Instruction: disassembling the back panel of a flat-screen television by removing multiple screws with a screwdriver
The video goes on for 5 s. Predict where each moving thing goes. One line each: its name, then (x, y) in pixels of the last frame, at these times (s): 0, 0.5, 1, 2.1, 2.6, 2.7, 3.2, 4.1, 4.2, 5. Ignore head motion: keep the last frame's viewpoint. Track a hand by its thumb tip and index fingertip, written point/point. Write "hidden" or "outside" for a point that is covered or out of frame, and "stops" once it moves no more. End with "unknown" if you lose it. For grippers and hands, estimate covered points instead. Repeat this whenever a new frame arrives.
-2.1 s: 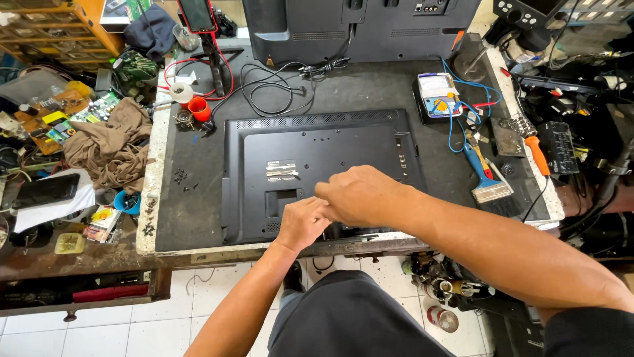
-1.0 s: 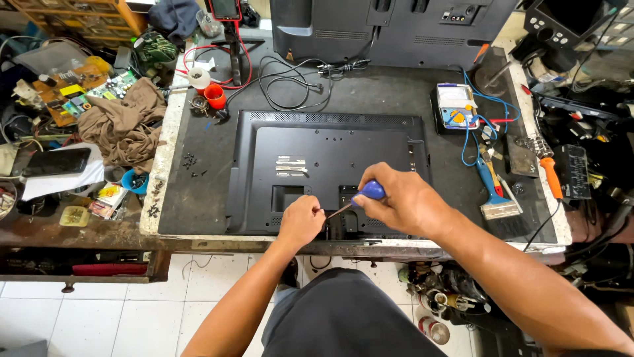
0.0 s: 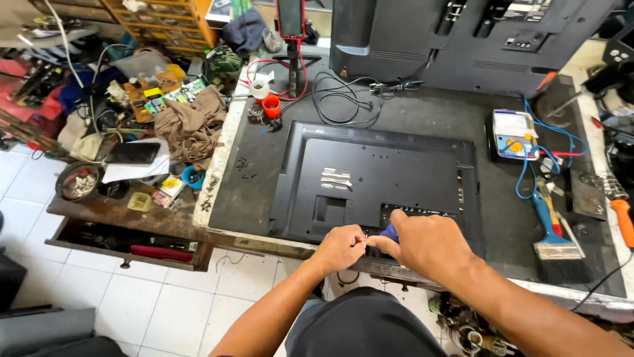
blue-handled screwdriver: (387, 234) (384, 236) hidden hidden hidden (396, 238) (391, 233) (385, 215) (381, 214) (379, 224)
black TV stand: (375, 245) (375, 245) (375, 245) (375, 245) (375, 245) (375, 245) (375, 245) (367, 240) (365, 241) (362, 244)
left hand: (361, 242)/(359, 243) (259, 184)/(256, 189) (275, 185)/(270, 186) (377, 240)/(381, 235) (379, 242)/(372, 242) (378, 245)/(372, 239) (381, 268)/(369, 234) (366, 259)/(362, 255) (359, 252)/(360, 255) (360, 260)/(359, 264)
right hand: (375, 242)/(395, 229) (374, 242)/(392, 228) (373, 231)/(395, 224) (397, 249)/(391, 237) (386, 239)/(401, 229) (390, 244)/(395, 234) (385, 244)/(388, 223) (370, 231)/(373, 220) (366, 228)/(371, 218) (372, 236)/(368, 236)

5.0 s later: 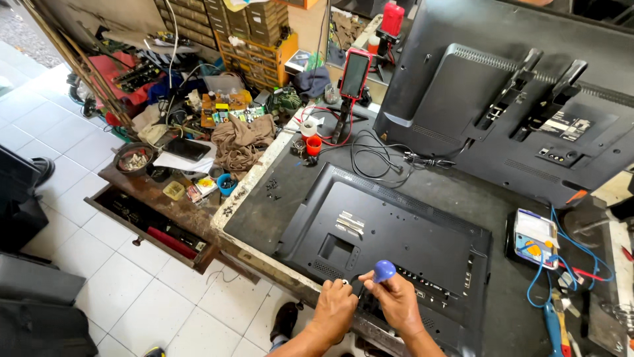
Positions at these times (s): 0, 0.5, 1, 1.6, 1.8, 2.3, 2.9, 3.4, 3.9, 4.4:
blue-handled screwdriver: (379, 275) (383, 276) (376, 276) (384, 282) (385, 273) (414, 269) (475, 243) (462, 231) (456, 229) (440, 215)
black TV stand: (358, 292) (358, 290) (358, 289) (358, 290) (360, 289) (366, 295) outside outside hidden hidden
small black screw: hidden hidden hidden hidden hidden hidden (402, 256) (382, 238) (375, 239) hidden
left hand: (351, 307)/(349, 311) (349, 308)/(350, 310) (346, 302)/(349, 303) (352, 308)/(349, 310) (354, 306)/(350, 308) (355, 310)/(352, 310) outside outside (358, 241)/(364, 234) (294, 210)/(296, 206)
right hand: (369, 283)/(366, 283) (369, 285)/(370, 280) (366, 281)/(364, 280) (371, 285)/(369, 286) (373, 282)/(371, 277) (399, 279)/(397, 269) (453, 245)/(447, 244) (441, 231)/(438, 230) (434, 229)/(430, 227) (418, 215)/(413, 215)

